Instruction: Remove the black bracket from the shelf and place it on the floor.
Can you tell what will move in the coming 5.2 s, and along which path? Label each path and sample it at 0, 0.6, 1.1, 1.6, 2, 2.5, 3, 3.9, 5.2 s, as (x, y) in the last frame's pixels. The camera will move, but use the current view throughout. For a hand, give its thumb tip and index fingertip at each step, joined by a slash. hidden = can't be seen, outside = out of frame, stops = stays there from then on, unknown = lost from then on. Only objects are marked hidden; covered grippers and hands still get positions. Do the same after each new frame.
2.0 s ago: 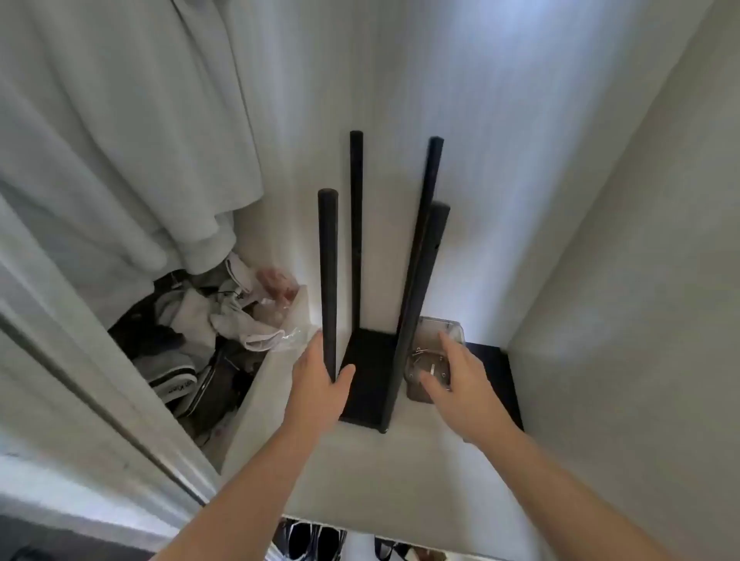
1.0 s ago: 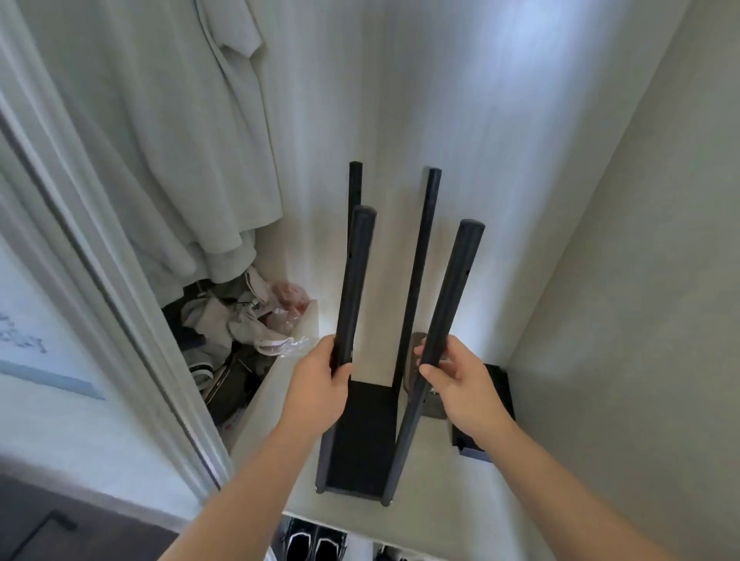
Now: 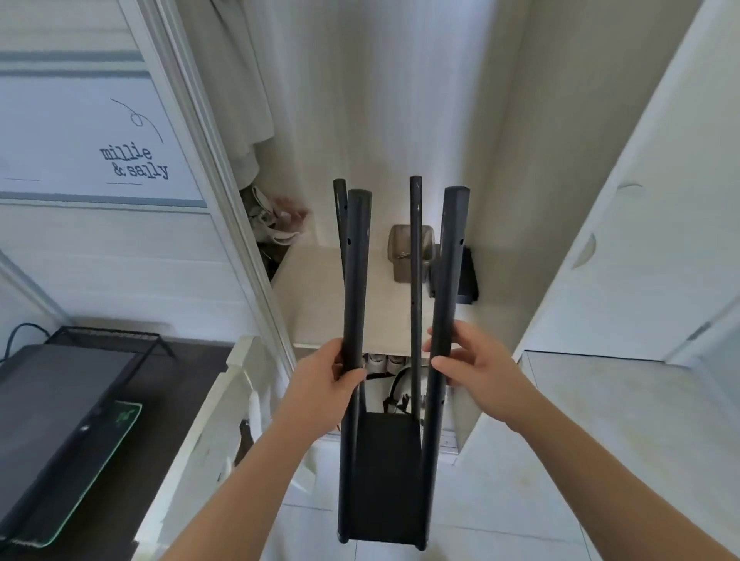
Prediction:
black four-post bracket: (391, 387) outside outside outside outside outside outside outside outside
left hand: (363, 368)/(362, 355) (411, 558)/(425, 538) outside outside outside outside outside outside (475, 457)/(463, 405)
right hand: (434, 359)/(427, 335) outside outside outside unknown

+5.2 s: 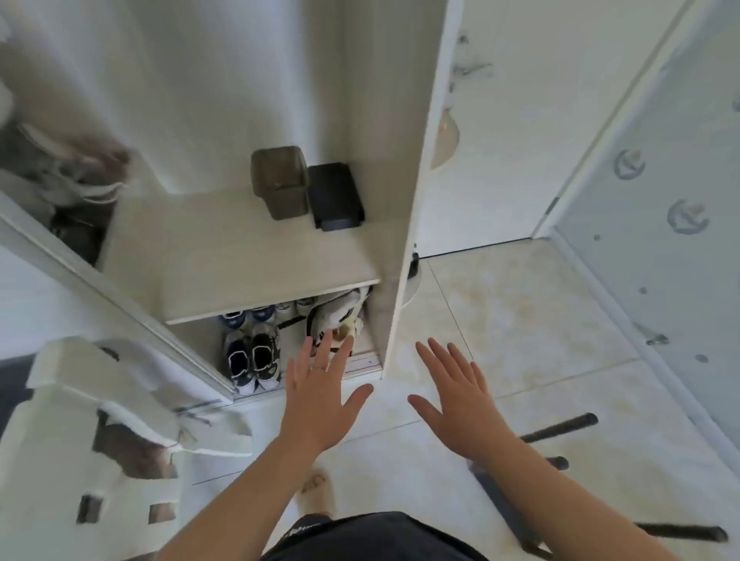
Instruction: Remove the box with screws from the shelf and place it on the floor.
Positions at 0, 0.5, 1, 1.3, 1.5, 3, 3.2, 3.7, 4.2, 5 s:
translucent box of screws: (280, 182) (280, 182) (280, 182) (279, 178) (280, 182) (321, 356) (365, 390) outside outside outside
left hand: (367, 380)/(347, 333) (246, 294)/(226, 268) (252, 200)/(240, 204) (262, 183)/(251, 196) (261, 188)/(259, 195) (247, 313)/(257, 308) (315, 333)/(321, 326) (484, 526)/(485, 522) outside outside
right hand: (411, 389)/(423, 338) (282, 274)/(294, 239) (279, 188)/(293, 179) (291, 179)/(310, 180) (295, 181)/(304, 187) (360, 323)/(364, 321) (416, 386)/(415, 385) outside outside outside

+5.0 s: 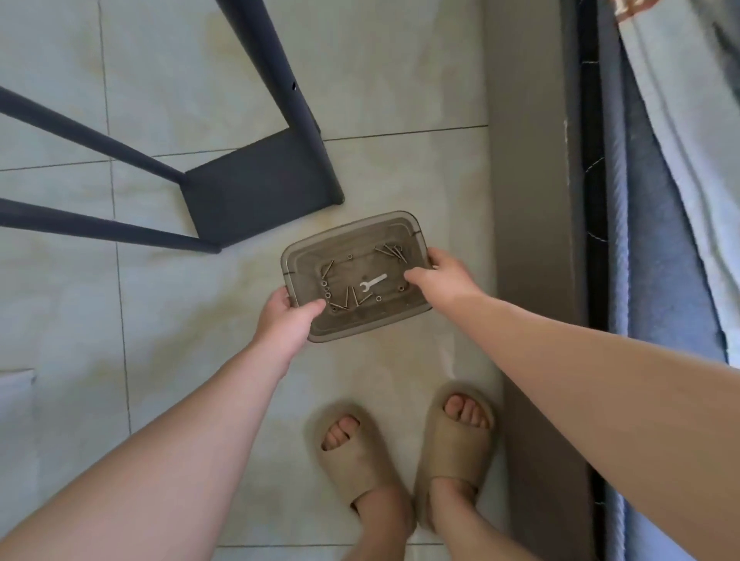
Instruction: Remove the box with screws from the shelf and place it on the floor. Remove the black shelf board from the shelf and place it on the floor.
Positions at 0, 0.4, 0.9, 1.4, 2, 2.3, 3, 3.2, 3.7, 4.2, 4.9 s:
left hand: (320, 304)/(317, 293) (317, 345)/(279, 313) unknown
right hand: (406, 274)/(407, 265) (423, 308)/(436, 257) unknown

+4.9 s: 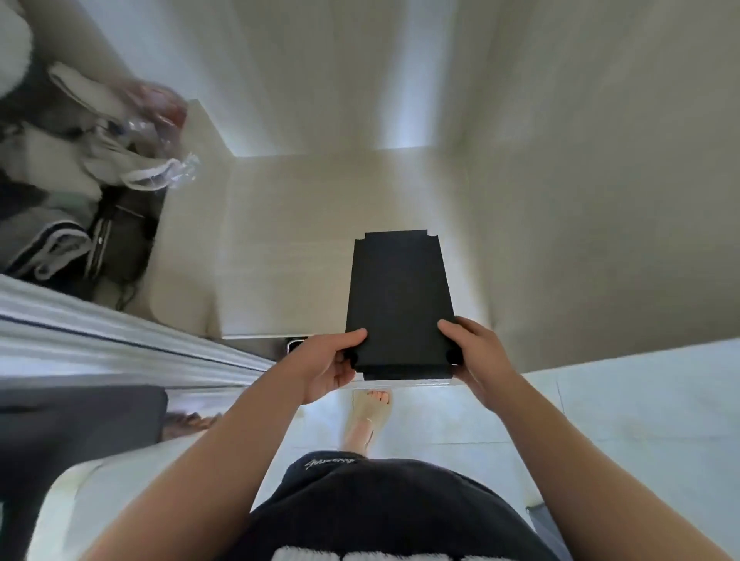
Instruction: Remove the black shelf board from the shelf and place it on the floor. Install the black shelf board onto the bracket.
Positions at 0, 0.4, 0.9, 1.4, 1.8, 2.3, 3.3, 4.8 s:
black four-post bracket: (546, 532) (546, 532) (546, 532) (546, 532) (546, 532) (546, 532) (546, 532) outside
black shelf board: (399, 301) (406, 435) outside outside outside (480, 520) (483, 528) (483, 528)
black shelf board: (402, 372) (423, 535) outside outside outside hidden hidden hidden
left hand: (368, 336)/(369, 342) (380, 499)/(381, 502) outside outside outside (464, 547)/(463, 543) outside outside
right hand: (439, 325)/(433, 321) (459, 467)/(447, 465) outside outside outside (502, 550)/(497, 537) outside outside

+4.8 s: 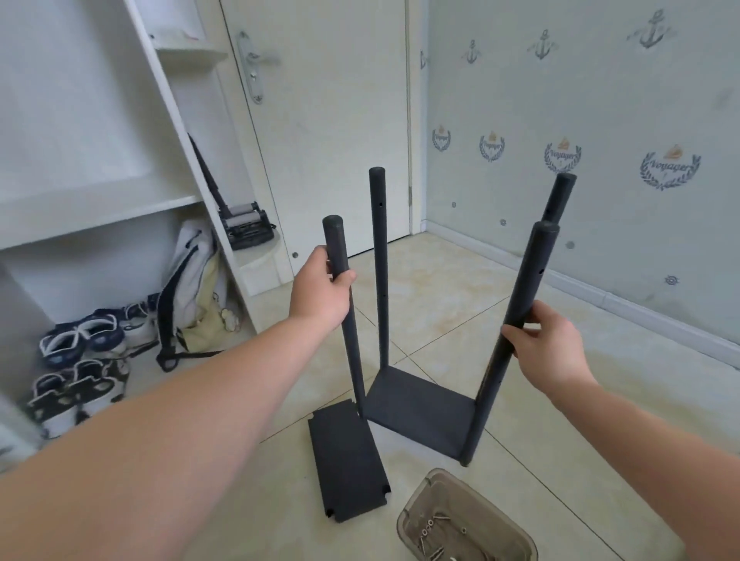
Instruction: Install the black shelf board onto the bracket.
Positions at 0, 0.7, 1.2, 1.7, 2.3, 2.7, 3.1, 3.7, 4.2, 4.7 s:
black four-post bracket: (428, 353) (243, 451) (188, 468) (179, 469) (175, 477) (168, 482) stops
black shelf board: (348, 459) (348, 459) (348, 459) (348, 459) (348, 459) (348, 459) (348, 459) (344, 455) (349, 447) (385, 354)
left hand: (349, 268)/(343, 264) (6, 438)/outside outside (29, 489)/(21, 468) (72, 496)/(37, 482) (195, 532)/(182, 536) (356, 515)/(345, 500) (332, 486)/(310, 474) (334, 479)/(327, 471) (352, 403)/(345, 376)
right hand: (509, 327)/(508, 317) (254, 402)/(244, 393) (201, 404)/(194, 389) (219, 409)/(222, 399) (230, 430)/(250, 398) (296, 447)/(310, 408) (415, 472)/(421, 438) (382, 452)/(380, 431) (376, 456)/(372, 453) (413, 361)/(415, 356)

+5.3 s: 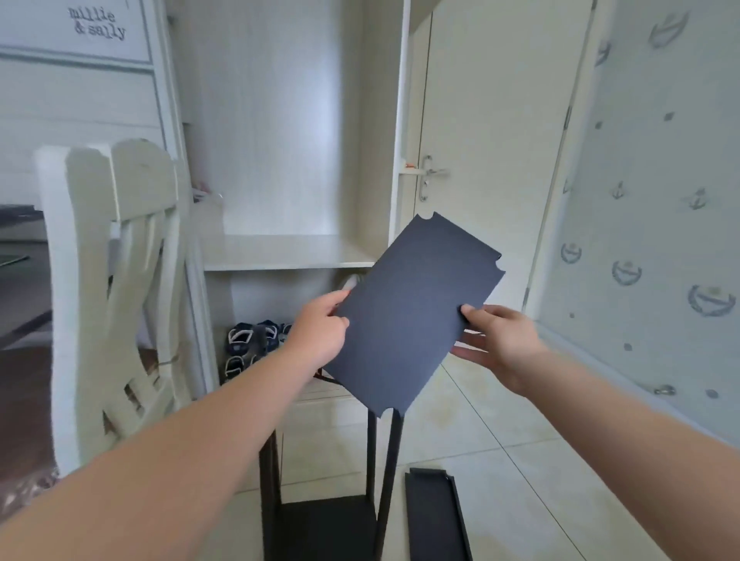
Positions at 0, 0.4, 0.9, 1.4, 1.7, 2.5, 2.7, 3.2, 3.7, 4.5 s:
black four-post bracket: (327, 492) (327, 492) (327, 492) (327, 492) (327, 492) (327, 492) (313, 454) (309, 446) stops
black shelf board: (414, 312) (363, 305) (342, 311) (345, 331) (339, 341) (324, 347) (325, 350) (323, 357) stops
left hand: (339, 324)/(362, 290) (290, 314)/(291, 300) (314, 335)/(320, 345) (316, 349)/(318, 357) (310, 357)/(310, 368) (247, 414)/(244, 424) (220, 365)/(225, 359) (233, 366)/(236, 356) (292, 379)/(286, 393) (300, 372)/(294, 376)
right hand: (463, 311)/(458, 316) (404, 317)/(411, 324) (373, 331)/(370, 333) (371, 342)/(370, 347) (365, 349)/(364, 352) (351, 360)/(351, 364) (351, 363)/(352, 366) (346, 371)/(347, 373) (346, 372)/(348, 371) (355, 371)/(354, 374)

